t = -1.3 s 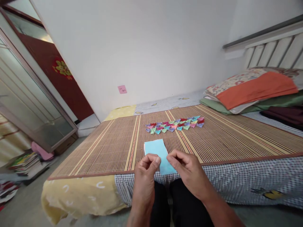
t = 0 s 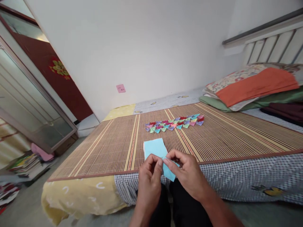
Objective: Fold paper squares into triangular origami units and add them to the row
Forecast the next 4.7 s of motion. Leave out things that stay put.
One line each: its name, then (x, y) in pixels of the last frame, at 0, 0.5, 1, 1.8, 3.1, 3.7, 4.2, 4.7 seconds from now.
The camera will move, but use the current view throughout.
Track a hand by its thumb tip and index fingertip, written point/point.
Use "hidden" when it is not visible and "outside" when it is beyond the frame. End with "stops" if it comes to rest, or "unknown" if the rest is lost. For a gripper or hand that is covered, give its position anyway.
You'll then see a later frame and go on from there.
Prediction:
light blue folded origami paper: (168, 169) (168, 167) (168, 169) (170, 169) (175, 169) (167, 164) (163, 164) (162, 163)
left hand: (163, 158)/(163, 168) (163, 163)/(163, 162) (163, 162)/(162, 164) (164, 162)/(161, 167) (170, 167)/(169, 167) (163, 164)/(163, 161) (161, 169)/(160, 158) (160, 168)/(159, 160)
right hand: (164, 158)/(166, 165) (165, 157)/(168, 163) (165, 158)/(166, 163) (165, 159)/(165, 164) (169, 155)/(172, 162) (174, 153)/(166, 150) (172, 164)/(166, 160) (170, 163)/(166, 161)

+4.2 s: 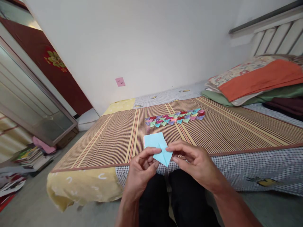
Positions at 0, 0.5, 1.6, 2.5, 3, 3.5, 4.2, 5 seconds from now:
light blue folded origami paper: (163, 156) (162, 155) (162, 159) (162, 164) (163, 166) (165, 163) (168, 164) (161, 158)
left hand: (161, 161)/(160, 151) (160, 160)/(160, 152) (159, 156)/(160, 161) (160, 155)/(157, 159) (160, 154)/(157, 159) (169, 160)/(160, 155) (165, 158)/(163, 170) (161, 154)/(156, 162)
right hand: (172, 157)/(166, 153) (170, 156)/(166, 154) (166, 155)/(169, 162) (165, 155)/(168, 162) (162, 153)/(159, 154) (165, 151)/(166, 157) (165, 151)/(167, 157) (160, 158)/(162, 160)

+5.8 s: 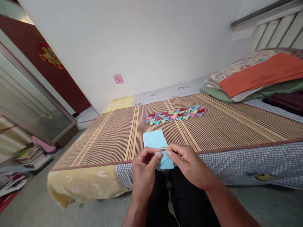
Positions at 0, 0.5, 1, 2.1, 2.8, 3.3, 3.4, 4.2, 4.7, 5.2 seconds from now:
light blue folded origami paper: (166, 161) (169, 163) (167, 150) (165, 146) (163, 149) (163, 151) (164, 153) stops
left hand: (162, 152)/(160, 156) (163, 153)/(160, 160) (163, 153)/(162, 159) (161, 150)/(163, 158) (157, 151)/(156, 143) (157, 154)/(156, 152) (157, 154)/(156, 152) (158, 160)/(161, 159) (157, 161)/(158, 151) (159, 160)/(158, 151)
right hand: (167, 150)/(172, 162) (168, 153)/(172, 159) (166, 152)/(168, 159) (166, 149)/(168, 155) (175, 150)/(164, 150) (173, 151)/(168, 146) (173, 151)/(168, 148) (170, 157)/(169, 159) (169, 157)/(171, 163) (169, 155)/(171, 162)

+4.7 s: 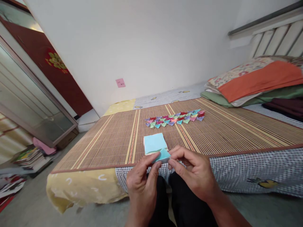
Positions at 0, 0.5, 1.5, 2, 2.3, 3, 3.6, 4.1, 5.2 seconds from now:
left hand: (157, 164)/(159, 154) (160, 163)/(159, 155) (159, 158)/(159, 160) (160, 156)/(159, 159) (163, 157)/(160, 156) (167, 161)/(163, 165) (167, 160)/(164, 165) (160, 157)/(159, 164) (159, 156)/(159, 162)
right hand: (170, 161)/(171, 167) (170, 158)/(172, 165) (165, 157)/(169, 166) (161, 156)/(159, 155) (163, 154)/(162, 160) (168, 152)/(168, 159) (167, 153)/(167, 160) (162, 163)/(167, 167) (162, 160)/(164, 167)

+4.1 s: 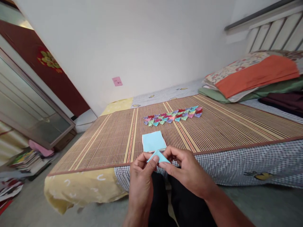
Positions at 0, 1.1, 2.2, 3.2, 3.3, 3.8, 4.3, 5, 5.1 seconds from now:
light blue folded origami paper: (159, 157) (160, 157) (162, 157) (164, 157) (164, 157) (161, 157) (164, 162) stops
left hand: (158, 155)/(158, 163) (157, 155)/(157, 160) (164, 157)/(163, 165) (168, 157)/(167, 163) (168, 158)/(167, 164) (159, 155)/(161, 163) (160, 156)/(161, 163) (162, 159)/(162, 162) (161, 158)/(160, 163)
right hand: (160, 162)/(165, 165) (160, 158)/(162, 166) (164, 149)/(166, 158) (166, 148)/(168, 157) (166, 149)/(168, 158) (162, 154)/(164, 161) (162, 162)/(170, 170) (167, 157)/(174, 168) (167, 157)/(173, 166)

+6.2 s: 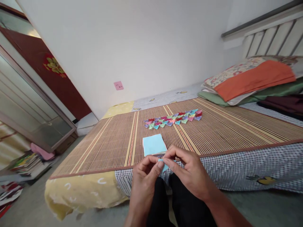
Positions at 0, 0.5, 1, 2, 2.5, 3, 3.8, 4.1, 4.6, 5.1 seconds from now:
light blue folded origami paper: (163, 165) (161, 162) (167, 161) (153, 160) (157, 161) (160, 161) (159, 160) (155, 158) (154, 156) (154, 155)
left hand: (163, 160)/(163, 165) (161, 157)/(159, 156) (162, 157)/(166, 160) (150, 153)/(153, 153) (153, 155)/(157, 153) (158, 157)/(161, 156) (155, 155)/(157, 159) (151, 154)/(154, 157) (151, 154)/(152, 157) (149, 153)/(150, 157)
right hand: (164, 157)/(165, 164) (162, 164)/(160, 158) (171, 159)/(162, 159) (161, 165)/(149, 156) (161, 157)/(159, 159) (166, 157)/(158, 158) (161, 159)/(162, 161) (157, 162)/(161, 167) (159, 159)/(160, 165) (162, 157)/(163, 163)

